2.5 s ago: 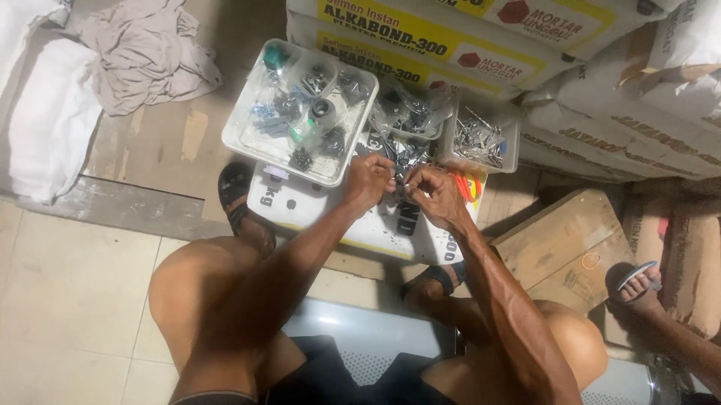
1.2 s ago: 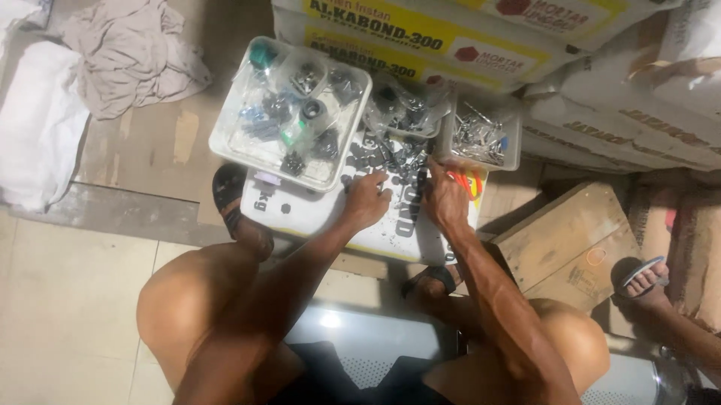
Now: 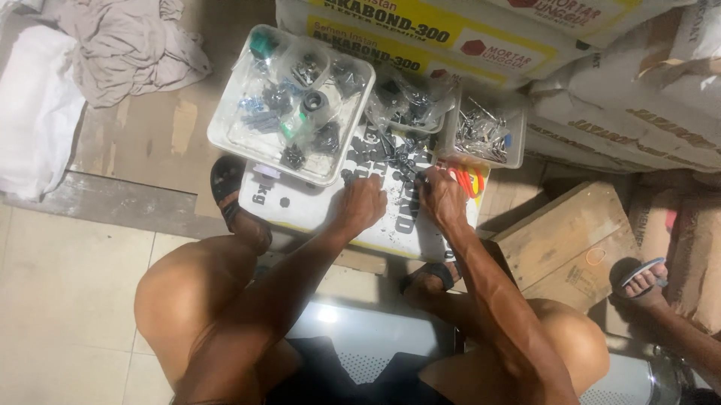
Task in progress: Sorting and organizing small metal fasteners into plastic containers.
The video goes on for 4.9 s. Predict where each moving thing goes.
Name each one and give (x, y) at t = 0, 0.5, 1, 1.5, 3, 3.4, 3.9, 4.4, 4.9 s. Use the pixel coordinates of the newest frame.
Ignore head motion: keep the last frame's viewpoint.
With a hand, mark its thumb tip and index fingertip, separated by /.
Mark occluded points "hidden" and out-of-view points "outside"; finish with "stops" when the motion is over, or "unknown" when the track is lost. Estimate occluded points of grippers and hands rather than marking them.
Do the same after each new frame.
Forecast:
left hand: (378, 191)/(376, 190) (373, 175)/(375, 166) (378, 169)/(376, 168) (381, 167)/(383, 157) (385, 188)/(387, 186) (369, 200)/(367, 202) (348, 203)/(347, 189) (354, 194)/(358, 187) (392, 170)/(392, 166)
right hand: (421, 190)/(423, 181) (409, 193)/(410, 193) (406, 194)/(407, 195) (411, 174)/(408, 166) (426, 186)/(428, 179) (427, 182)/(427, 170) (420, 179)/(426, 177) (425, 187)/(431, 185) (413, 173)/(411, 170)

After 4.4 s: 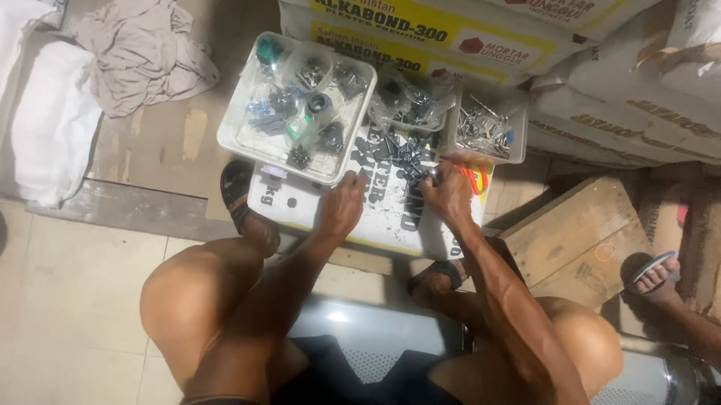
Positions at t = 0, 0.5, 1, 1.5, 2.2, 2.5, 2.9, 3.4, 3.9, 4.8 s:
small silver rivet: hidden (423, 164) (421, 165) (410, 166) (404, 158) (406, 151) (429, 166) (424, 166) hidden hidden
left hand: (356, 191)/(361, 184) (392, 164)/(392, 161) (395, 164)/(395, 161) (398, 166)/(399, 166) (393, 153)/(393, 150) (397, 150)/(399, 149) (418, 162)/(428, 160) (399, 179)/(397, 179) (394, 183)/(387, 184) (419, 152)/(412, 151)
right hand: (427, 184)/(433, 182) (413, 167)/(411, 165) (413, 165)/(411, 164) (411, 166)/(412, 168) (415, 171)/(406, 155) (410, 163)/(406, 145) (435, 158)/(434, 161) (418, 170)/(421, 167) (413, 185)/(418, 188) (419, 164)/(415, 165)

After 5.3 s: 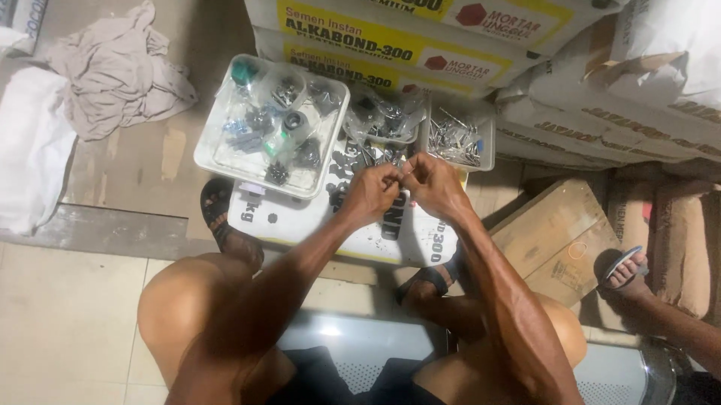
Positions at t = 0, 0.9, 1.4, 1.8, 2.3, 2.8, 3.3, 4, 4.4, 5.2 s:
small silver rivet: hidden hidden hidden (392, 168) (391, 165) (397, 176) (412, 175) hidden hidden hidden
left hand: (397, 188)/(402, 184) (364, 189)/(363, 193) (371, 183)/(369, 171) (389, 163)/(385, 157) (389, 163)/(387, 162) (400, 183)/(396, 180) (366, 178)/(368, 171) (374, 170)/(384, 156) (384, 173)/(385, 179) (386, 178)/(387, 184)
right hand: (404, 180)/(404, 178) (410, 196)/(411, 188) (406, 198)/(410, 196) (396, 178)/(396, 182) (396, 169)/(393, 169) (399, 176)/(403, 173) (412, 196)/(412, 200) (408, 172)/(404, 162) (398, 174)/(397, 161) (409, 183)/(403, 173)

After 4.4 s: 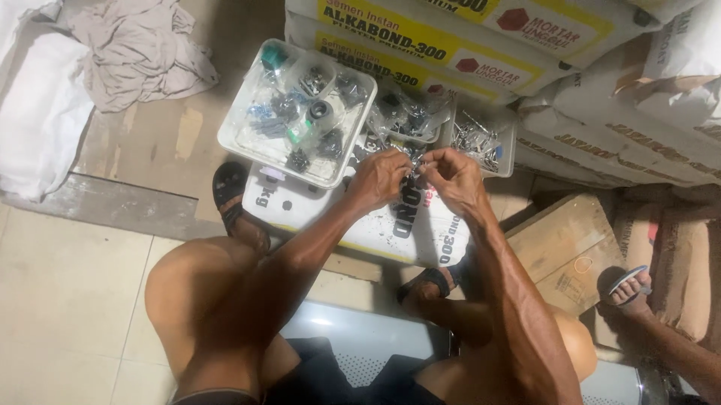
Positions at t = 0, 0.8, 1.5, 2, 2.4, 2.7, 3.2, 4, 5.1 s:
small silver rivet: (417, 164) (420, 174) (424, 176) (434, 176) (434, 173) hidden hidden hidden hidden
small silver rivet: hidden hidden hidden hidden hidden hidden hidden (405, 168) (432, 170)
left hand: (404, 169)/(405, 176) (406, 175)/(407, 181) (420, 170)/(419, 175) (381, 178)/(381, 180) (379, 176)/(378, 182) (383, 184)/(380, 191) (385, 182)/(383, 188) (393, 177)/(398, 170) (419, 175)/(420, 180)
right hand: (420, 171)/(421, 158) (429, 181)/(425, 171) (423, 185)/(430, 179) (432, 214)/(432, 206) (428, 195)/(428, 190) (408, 188)/(416, 182) (414, 188)/(424, 167) (408, 178)/(409, 175) (448, 166)/(442, 171)

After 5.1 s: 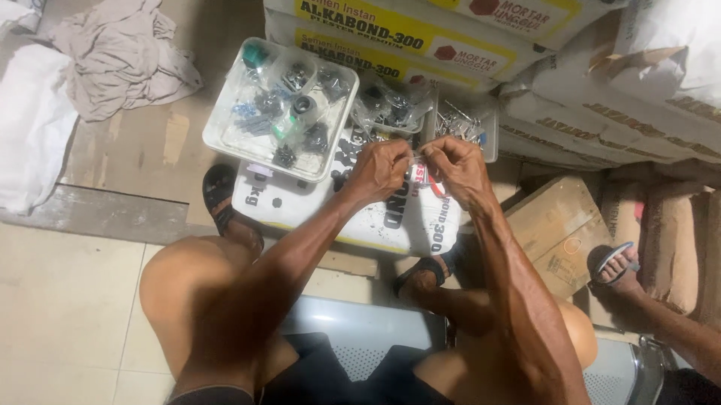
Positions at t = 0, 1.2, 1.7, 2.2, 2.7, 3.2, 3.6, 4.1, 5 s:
small silver rivet: (417, 154) (419, 180) (424, 165) hidden hidden hidden hidden hidden hidden
small silver rivet: hidden hidden hidden hidden hidden (390, 157) (406, 155) (405, 169) (401, 183)
left hand: (405, 160)/(406, 165) (410, 172)/(405, 176) (367, 174)/(368, 177) (365, 168)/(368, 174) (369, 177)/(375, 176) (383, 171)/(393, 162) (395, 168)/(400, 171) (390, 175)/(391, 180) (397, 179)/(393, 179)
right hand: (432, 149)/(426, 155) (419, 192)/(422, 187) (422, 191)/(422, 186) (386, 174)/(388, 171) (392, 180)/(396, 178) (393, 167)/(390, 162) (418, 165)/(412, 152) (408, 178)/(406, 163) (404, 195)/(403, 185)

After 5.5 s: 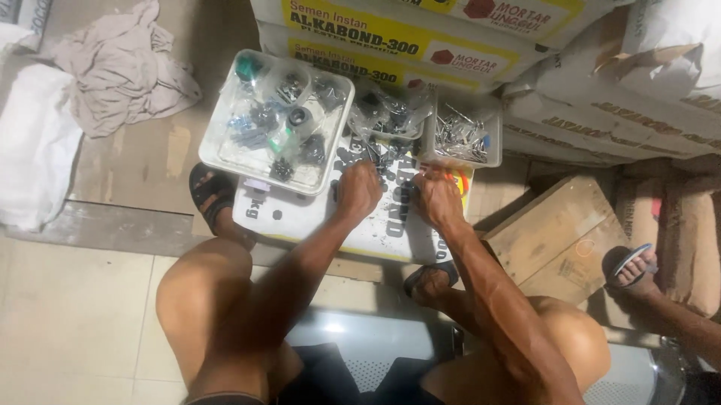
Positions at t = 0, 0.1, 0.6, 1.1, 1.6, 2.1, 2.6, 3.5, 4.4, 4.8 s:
small silver rivet: hidden hidden hidden hidden (387, 177) (396, 183) (405, 177) (400, 182) hidden hidden
left hand: (373, 179)/(374, 181) (371, 183)/(372, 189) (368, 182)/(368, 188) (365, 186)/(364, 190) (366, 182)/(368, 188) (392, 197)/(395, 200) (401, 180)/(406, 184) (392, 175)/(394, 177) (381, 180)/(380, 184) (390, 173)/(392, 175)
right hand: (424, 200)/(419, 193) (404, 191)/(404, 181) (393, 180)/(388, 176) (389, 191)/(388, 176) (390, 187)/(388, 179) (402, 188)/(400, 180) (409, 179)/(412, 170) (405, 191)/(408, 189) (404, 194)/(403, 188) (394, 185)/(398, 180)

